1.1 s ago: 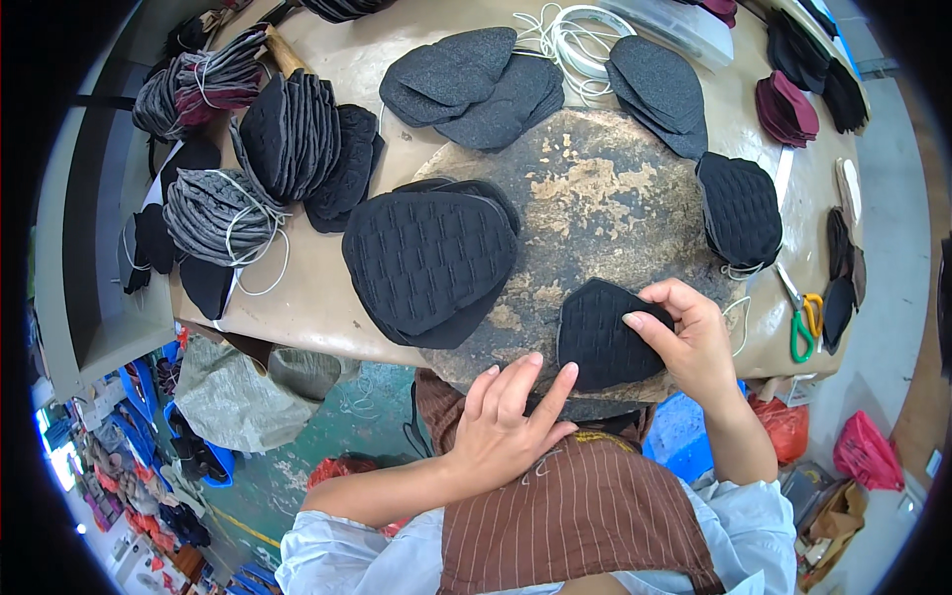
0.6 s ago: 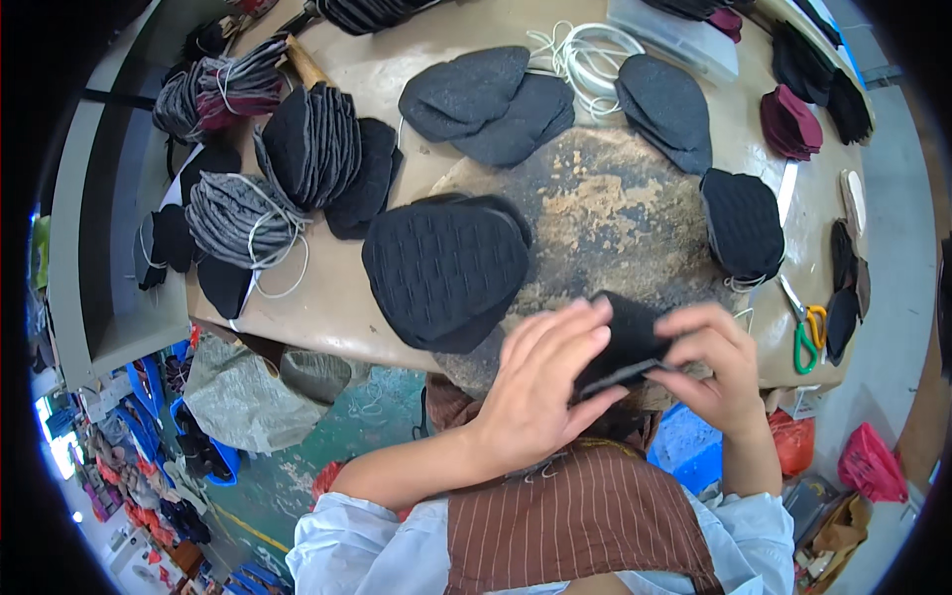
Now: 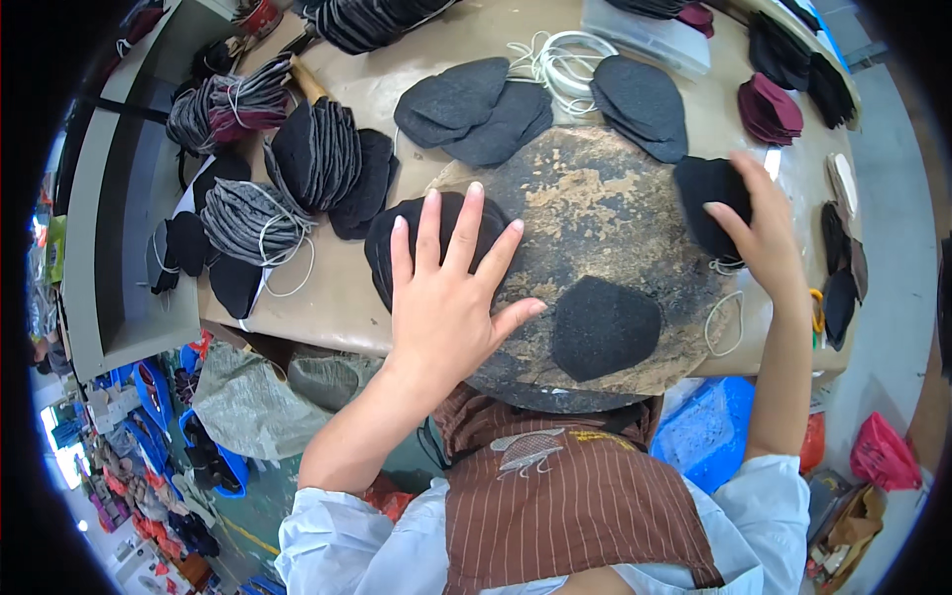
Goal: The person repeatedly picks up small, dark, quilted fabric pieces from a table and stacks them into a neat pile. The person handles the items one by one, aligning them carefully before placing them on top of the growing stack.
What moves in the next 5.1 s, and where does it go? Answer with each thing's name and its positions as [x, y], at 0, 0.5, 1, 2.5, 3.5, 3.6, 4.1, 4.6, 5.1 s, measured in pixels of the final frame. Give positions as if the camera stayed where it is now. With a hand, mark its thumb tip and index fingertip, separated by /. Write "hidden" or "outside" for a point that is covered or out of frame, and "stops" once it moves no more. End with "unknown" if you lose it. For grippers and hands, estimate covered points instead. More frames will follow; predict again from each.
black quilted fabric piece: [714, 202] [719, 207] [611, 333] [607, 360] [441, 251] stops
black quilted fabric piece: hidden hidden [722, 207] [722, 207] [633, 323] [617, 326] [610, 328] [611, 332] [617, 345]
left hand: [527, 308]/[512, 224] [565, 425]/[578, 369] [560, 428]/[569, 380] [578, 362]/[554, 294] [560, 422]/[568, 378] [559, 424]/[568, 380] [566, 422]/[574, 373] [576, 431]/[572, 375] [597, 357]/[571, 284]
right hand: [718, 206]/[730, 164] [739, 211]/[750, 168] [638, 325]/[640, 313] [645, 357]/[667, 338] [657, 316]/[671, 293] [632, 318]/[641, 297] [619, 317]/[624, 300] [617, 314]/[624, 292] [647, 343]/[665, 311]

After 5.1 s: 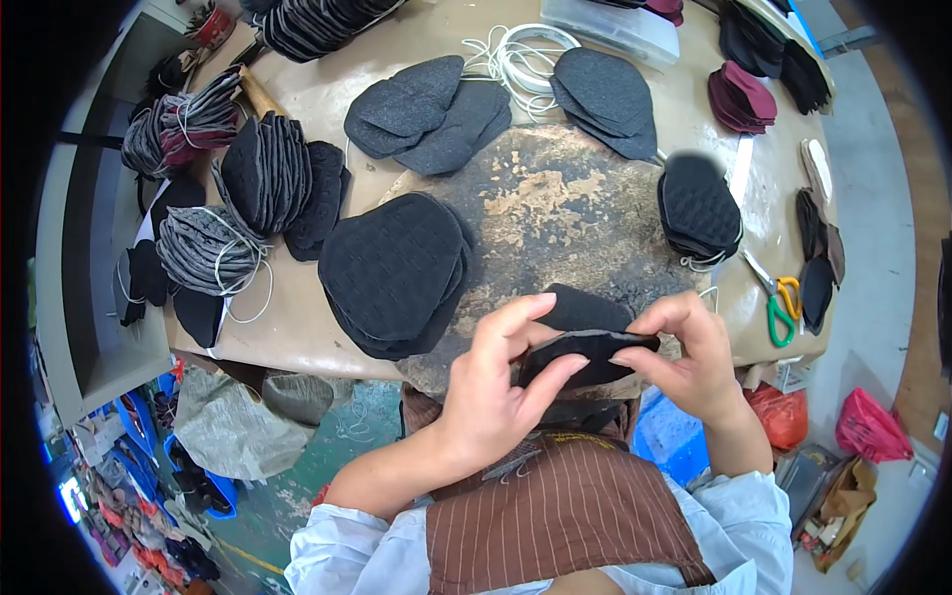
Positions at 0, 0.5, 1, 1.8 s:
black quilted fabric piece: [589, 354] [395, 270] stops
black quilted fabric piece: [699, 201] [689, 198] [660, 304] [576, 400]
left hand: [569, 367]/[538, 296] [529, 399]/[541, 352] [542, 422]/[547, 377] [570, 437]/[568, 429]
right hand: [621, 349]/[639, 316] [699, 217]/[726, 177] [683, 292]/[678, 268] [629, 359]/[616, 336]

